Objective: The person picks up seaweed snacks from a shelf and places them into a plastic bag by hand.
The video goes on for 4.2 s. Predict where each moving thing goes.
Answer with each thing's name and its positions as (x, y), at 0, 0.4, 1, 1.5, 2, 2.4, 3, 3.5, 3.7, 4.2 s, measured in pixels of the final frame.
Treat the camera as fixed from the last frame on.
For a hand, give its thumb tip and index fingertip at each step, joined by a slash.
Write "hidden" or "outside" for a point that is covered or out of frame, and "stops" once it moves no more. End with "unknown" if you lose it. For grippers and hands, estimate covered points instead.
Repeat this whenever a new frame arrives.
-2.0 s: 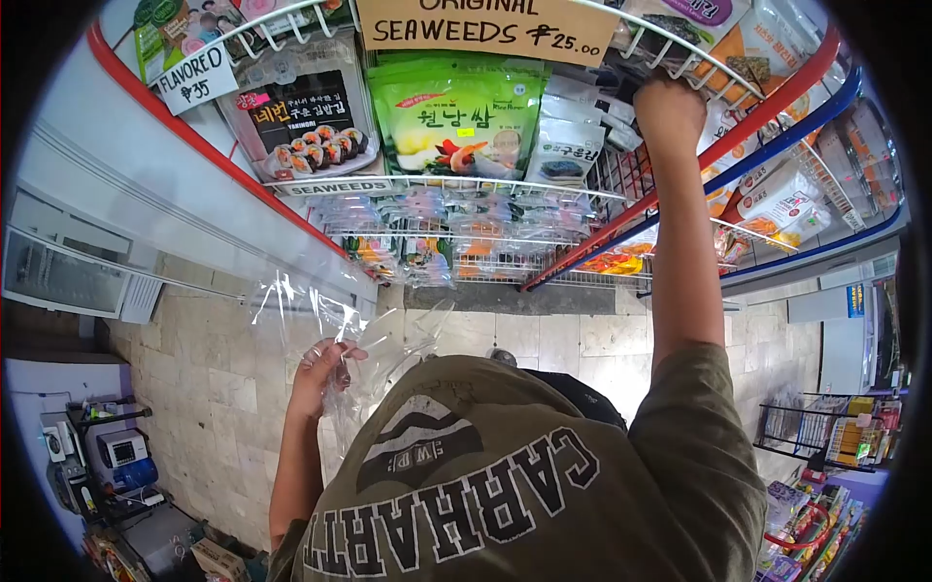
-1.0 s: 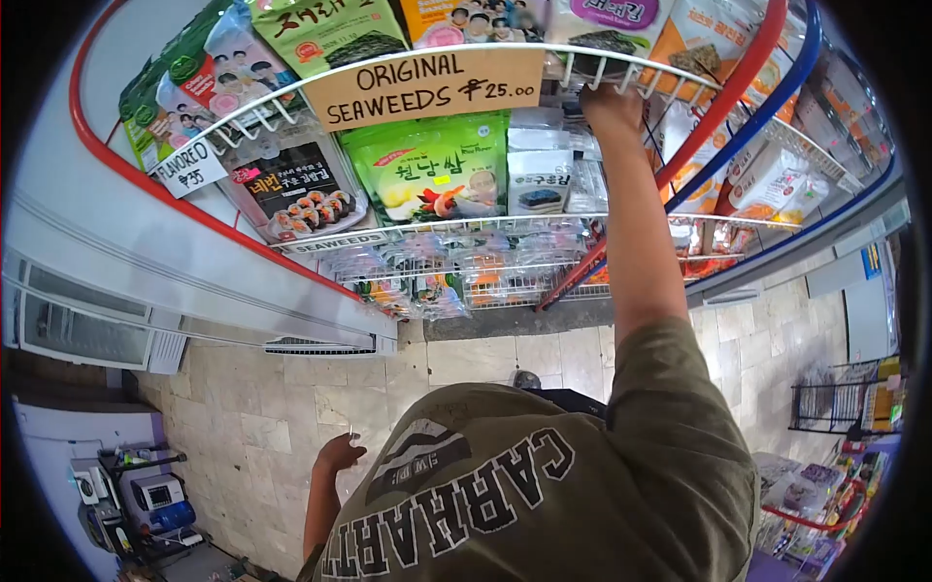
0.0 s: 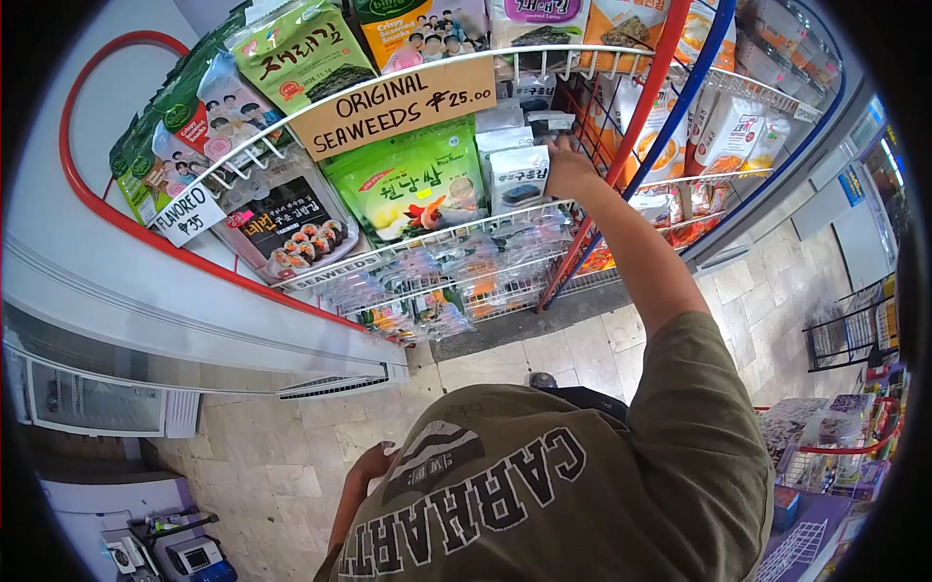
clear plastic wrapper: (389, 451) (390, 459) (394, 422) (397, 394) (640, 341) (790, 331) (863, 276) (876, 238) (890, 251) (899, 309)
black and white seaweed pack: (556, 153) (540, 112) (543, 120) (551, 126) (551, 126) hidden hidden hidden hidden hidden
left hand: (399, 456)/(392, 446) (405, 468)/(397, 453) (405, 471)/(400, 465) (404, 429)/(392, 407) (648, 338)/(657, 311) (800, 327)/(811, 303) (871, 268)/(864, 275) (879, 241)/(878, 237) (894, 254)/(894, 245) unknown
right hand: (545, 184)/(549, 147) (550, 103)/(548, 99) (559, 119)/(565, 111) (519, 202)/(565, 160) (617, 382)/(651, 292) (770, 345)/(786, 294) (852, 269)/(873, 275) (862, 283)/(876, 294) (876, 286)/(860, 281) (881, 323)/(871, 307)

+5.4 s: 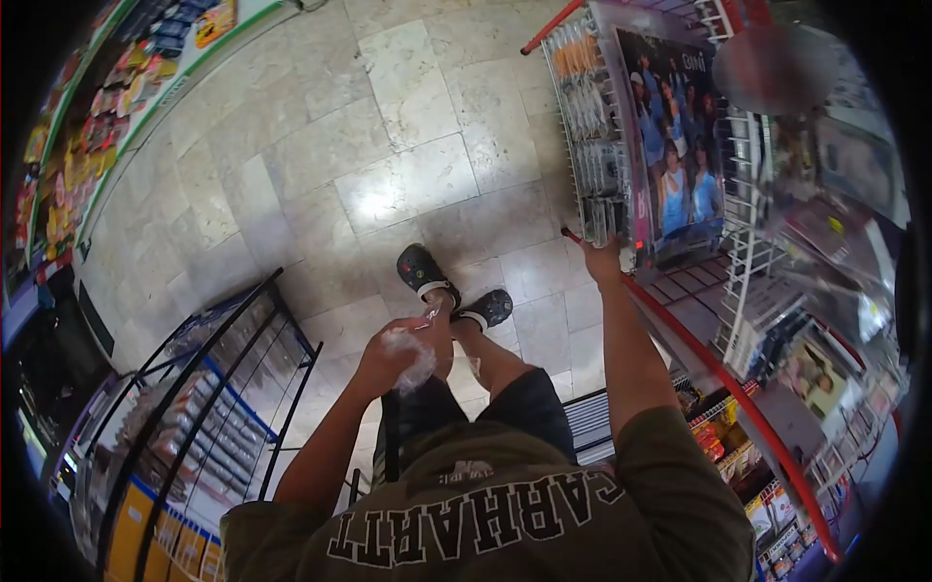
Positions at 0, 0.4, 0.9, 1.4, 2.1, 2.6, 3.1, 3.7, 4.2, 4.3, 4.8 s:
clear plastic wrapper: (411, 355) (431, 356) (426, 363) (510, 507) outside (701, 573) (777, 506) (834, 436) (869, 404) (870, 400) (879, 389)
clear multipack bag with white label: hidden (609, 218) (534, 289) (624, 459) outside (698, 576) (777, 510) (829, 442) (868, 408) (870, 401) (865, 410)
green, black and white seaweed pack: hidden hidden (518, 316) (596, 501) hidden hidden hidden hidden hidden hidden (870, 403)
green, black and white seaweed pack: hidden hidden (534, 289) (623, 461) hidden hidden hidden hidden hidden hidden (863, 412)
green, black and white seaweed pack: hidden hidden (547, 261) (661, 413) hidden hidden hidden hidden hidden hidden (859, 422)
left hand: (414, 356)/(423, 332) (438, 348)/(438, 343) (437, 351)/(436, 329) (559, 490)/(551, 467) outside (701, 574)/(708, 568) (780, 501)/(782, 503) (835, 434)/(835, 435) (866, 407)/(865, 409) (867, 403)/(867, 403) (876, 399)/(875, 396)
right hand: (580, 243)/(606, 234) (607, 231)/(622, 229) (530, 333)/(533, 331) (603, 539)/(612, 528) outside (688, 578)/(705, 574) (771, 515)/(779, 513) (827, 445)/(826, 445) (861, 418)/(865, 418) (863, 411)/(867, 412) (849, 435)/(849, 434)

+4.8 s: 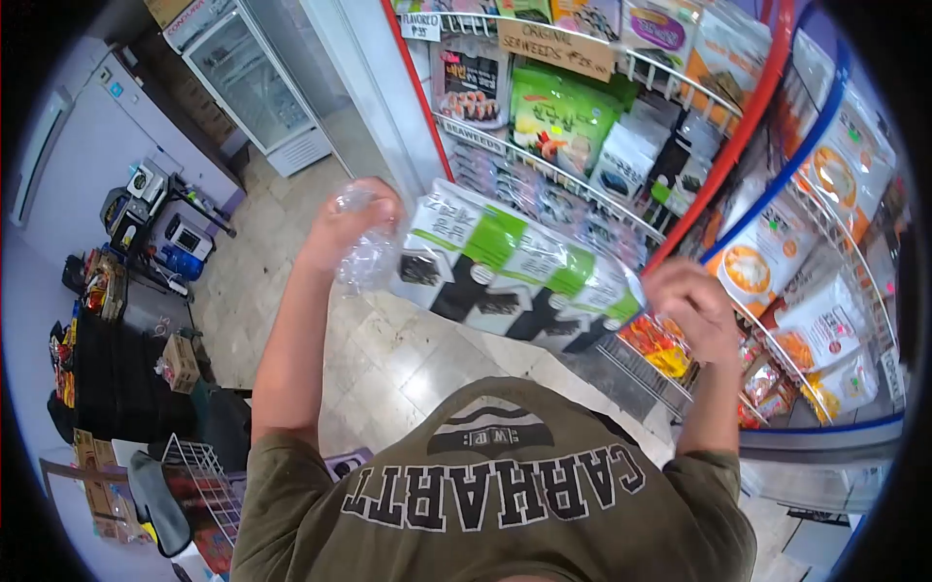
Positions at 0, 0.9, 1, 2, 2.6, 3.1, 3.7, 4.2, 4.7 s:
clear plastic wrapper: (364, 250) (460, 119) (455, 105) (434, 206) (414, 205) (421, 209) (423, 208) (429, 200) (434, 209)
clear multipack bag with white label: (513, 272) (493, 166) (482, 157) (477, 170) (461, 167) (473, 172) (475, 171) (487, 158) (483, 162)
green, black and white seaweed pack: (459, 259) (510, 162) (502, 153) (474, 158) (453, 151) (466, 155) (470, 153) (485, 134) (509, 88)
green, black and white seaweed pack: (533, 287) hidden hidden (493, 217) (473, 210) (483, 216) (484, 215) (498, 189) (495, 194)
green, black and white seaweed pack: (597, 308) hidden hidden (504, 242) (486, 239) (493, 247) (495, 245) (495, 212) (495, 229)
left hand: (394, 209)/(397, 212) (480, 136)/(488, 138) (475, 116)/(485, 119) (453, 196)/(459, 197) (434, 192)/(440, 195) (443, 196)/(446, 199) (445, 195)/(449, 198) (456, 184)/(455, 189) (455, 190)/(461, 193)
right hand: (663, 298)/(660, 297) (512, 198)/(536, 161) (503, 190)/(532, 158) (586, 144)/(612, 126) (642, 180)/(646, 175) (611, 158)/(606, 118) (616, 144)/(658, 152) (533, 87)/(548, 77) (542, 98)/(565, 87)

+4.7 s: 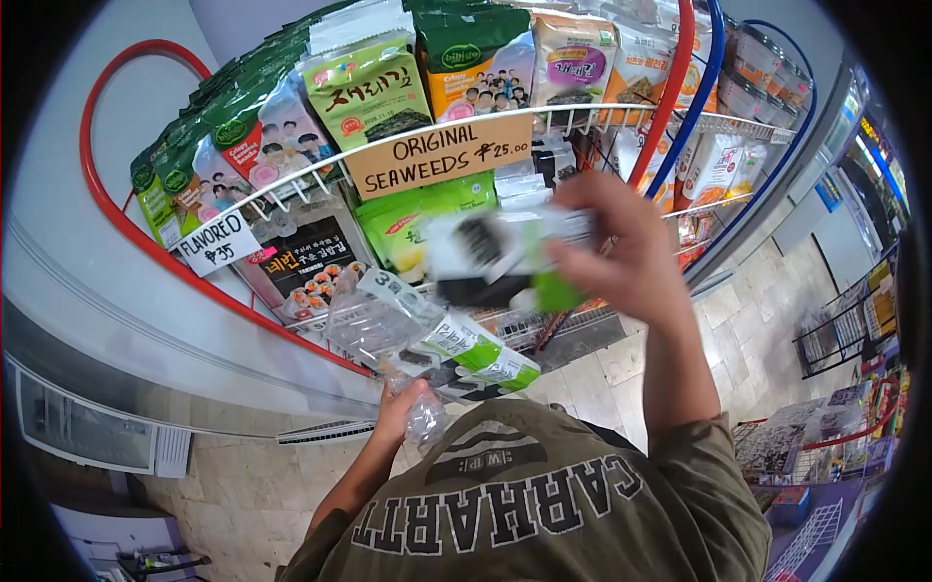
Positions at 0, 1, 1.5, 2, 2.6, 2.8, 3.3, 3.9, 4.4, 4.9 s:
clear plastic wrapper: (424, 418) (406, 430) (414, 424) (418, 422) (389, 432) (390, 436) (390, 435) (431, 453) (504, 451) (525, 462)
clear multipack bag with white label: (408, 332) (387, 348) (389, 333) (415, 316) (382, 335) (384, 342) (387, 341) (412, 359) (470, 333) (515, 357)
green, black and white seaweed pack: (510, 259) (564, 180) stops
green, black and white seaweed pack: (444, 346) (424, 361) (436, 344) (455, 344) (588, 205) (577, 194) (571, 198) (590, 205) stops
green, black and white seaweed pack: (492, 374) (475, 383) (481, 368) (498, 384) (465, 383) (466, 391) (467, 389) (496, 394) (574, 369) (572, 392)
left hand: (420, 383)/(423, 379) (401, 397)/(401, 390) (407, 385)/(411, 391) (417, 379)/(424, 377) (367, 388)/(393, 374) (367, 396)/(393, 382) (366, 395)/(393, 384) (406, 420)/(428, 403) (480, 403)/(486, 388) (514, 415)/(521, 416)
right hand: (558, 242)/(569, 210) (566, 196)/(582, 192) (558, 238)/(562, 224) (496, 345)/(499, 291) (586, 229)/(609, 228) (574, 223)/(595, 220) (575, 198)/(564, 156) (565, 199)/(546, 147) (625, 333)/(601, 299) (589, 381)/(572, 357)

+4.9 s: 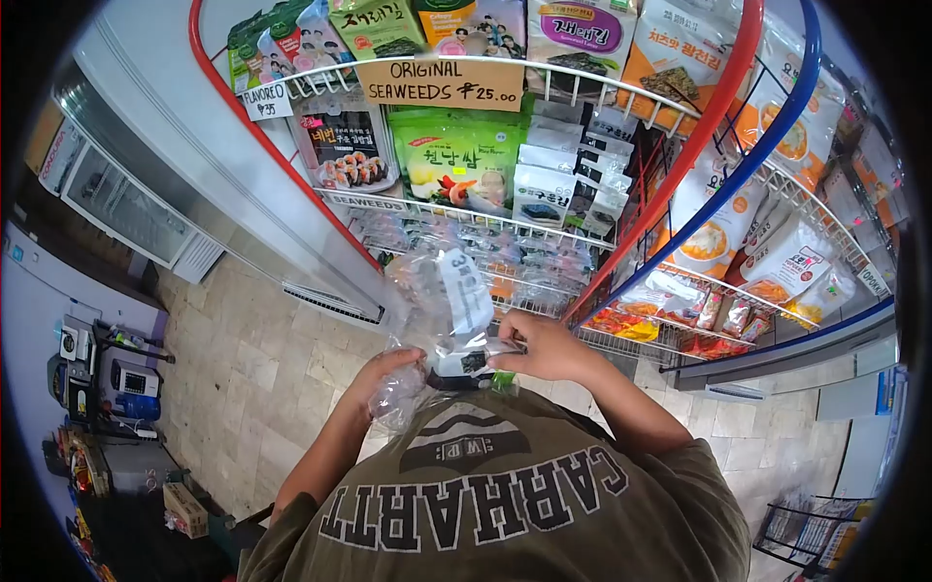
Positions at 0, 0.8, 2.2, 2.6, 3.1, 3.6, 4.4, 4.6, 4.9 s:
clear plastic wrapper: (396, 396) (366, 355) (330, 302) (342, 310) (419, 374) (496, 383) (528, 379) (527, 389) (547, 340)
clear multipack bag with white label: (451, 303) (427, 279) (395, 259) (412, 265) (486, 308) (422, 343) (519, 378) (521, 390) (539, 336)
green, black and white seaweed pack: (473, 365) (611, 263) (604, 224) stops
left hand: (413, 348)/(425, 357) (381, 318)/(387, 324) (343, 276)/(349, 280) (359, 287)/(363, 292) (444, 358)/(445, 348) (503, 388)/(489, 351) (513, 445)/(525, 361) (485, 399)/(514, 382) (463, 406)/(443, 341)
right hand: (496, 368)/(502, 337) (608, 292)/(639, 273) (521, 189)/(537, 159) (523, 188)/(549, 155) (456, 393)/(456, 306) (518, 473)/(453, 295) (522, 392)/(517, 352) (525, 390)/(524, 352) (560, 355)/(556, 319)

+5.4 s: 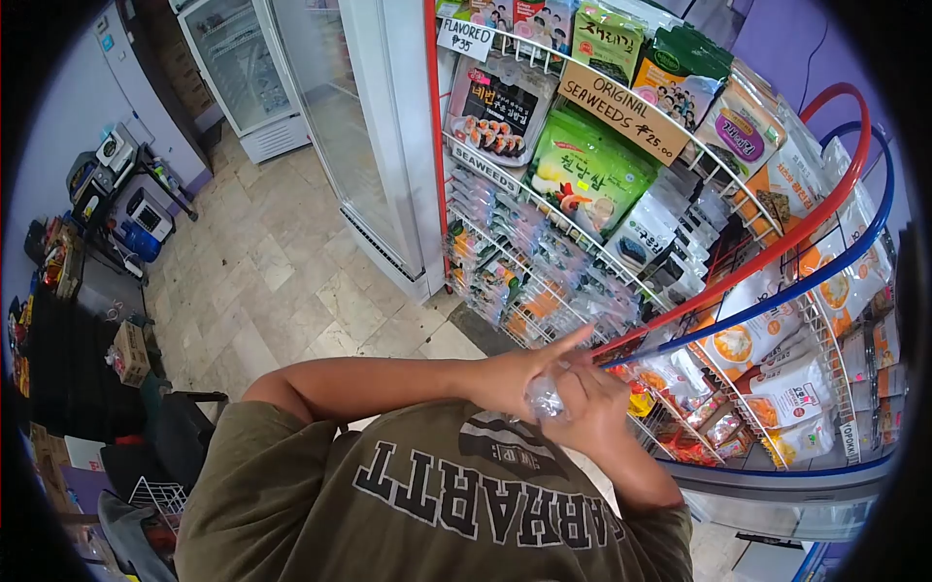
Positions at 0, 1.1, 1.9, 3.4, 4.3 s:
clear plastic wrapper: (548, 396) (345, 336) (392, 302) stops
clear multipack bag with white label: (548, 396) (282, 285) (321, 220) (270, 254) (385, 323)
left hand: (543, 426)/(590, 333) (273, 279)/(288, 257) (308, 215)/(316, 194) (267, 263)/(274, 253) (372, 332)/(376, 324)
right hand: (551, 401)/(555, 374) (258, 305)/(300, 236) (331, 268)/(339, 263) (378, 295)/(392, 304) (393, 230)/(388, 221)

